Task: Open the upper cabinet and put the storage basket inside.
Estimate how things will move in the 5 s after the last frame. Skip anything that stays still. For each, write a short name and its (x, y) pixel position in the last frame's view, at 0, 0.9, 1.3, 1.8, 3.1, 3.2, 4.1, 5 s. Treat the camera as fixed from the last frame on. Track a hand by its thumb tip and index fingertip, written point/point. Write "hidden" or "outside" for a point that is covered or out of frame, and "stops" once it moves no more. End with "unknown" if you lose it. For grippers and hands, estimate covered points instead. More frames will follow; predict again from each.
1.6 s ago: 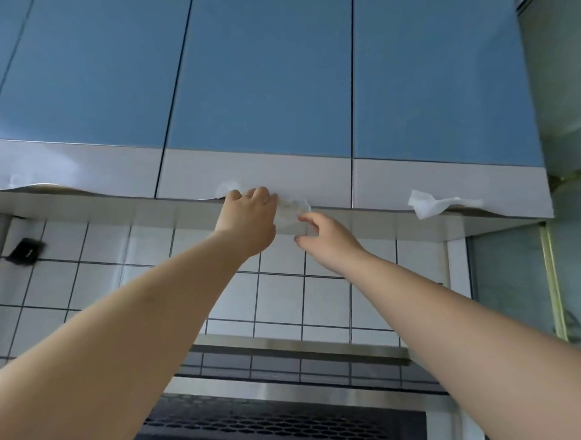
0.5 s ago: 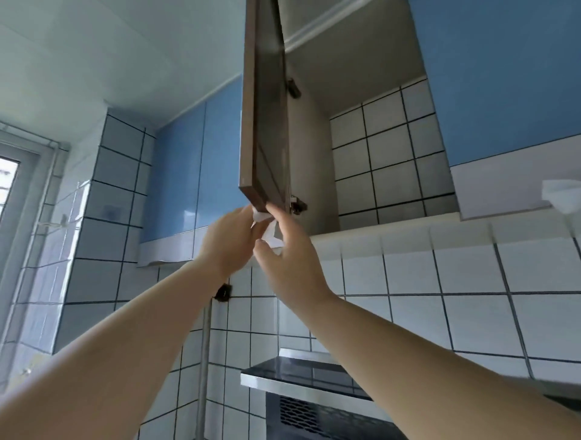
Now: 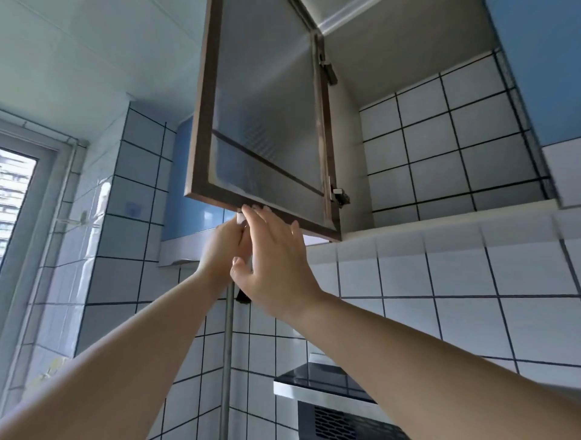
blue cabinet door: (268, 109) (246, 101) stops
left hand: (253, 225)/(254, 240) (222, 329)/(227, 327) outside unknown
right hand: (232, 254)/(242, 201) (276, 334)/(279, 280) outside unknown

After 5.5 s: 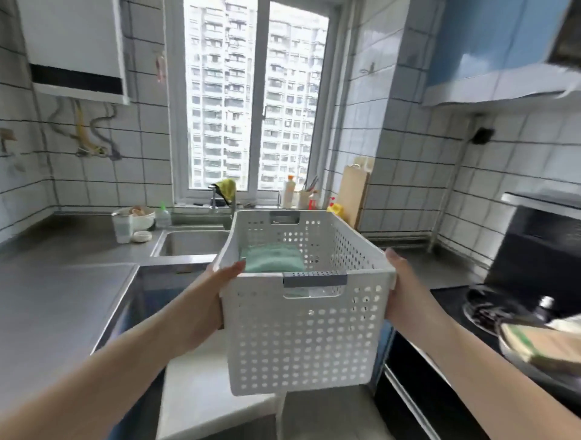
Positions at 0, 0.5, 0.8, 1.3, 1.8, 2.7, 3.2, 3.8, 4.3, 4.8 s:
white perforated storage basket with cloths: (304, 299) outside outside outside outside outside outside outside outside outside
left hand: (252, 273)/(259, 267) outside/(545, 232) outside outside outside outside outside outside outside outside
right hand: (382, 252)/(354, 256) outside outside outside outside outside outside outside outside outside

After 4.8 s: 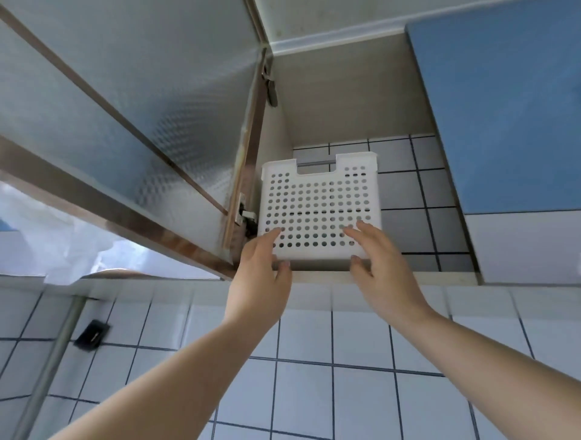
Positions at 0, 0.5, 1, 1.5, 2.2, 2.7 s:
blue cabinet door: (145, 104) (145, 104) (214, 111) (347, 120) (328, 150) (326, 156)
left hand: (283, 257)/(281, 222) (133, 321)/(108, 280) (107, 291)/(81, 222) (293, 297)/(321, 221) (379, 318)/(390, 256) (372, 324)/(392, 260)
right hand: (354, 254)/(342, 225) (231, 292)/(210, 269) (159, 294)/(123, 276) (334, 358)/(299, 308) (426, 338)/(411, 277) (421, 334)/(411, 274)

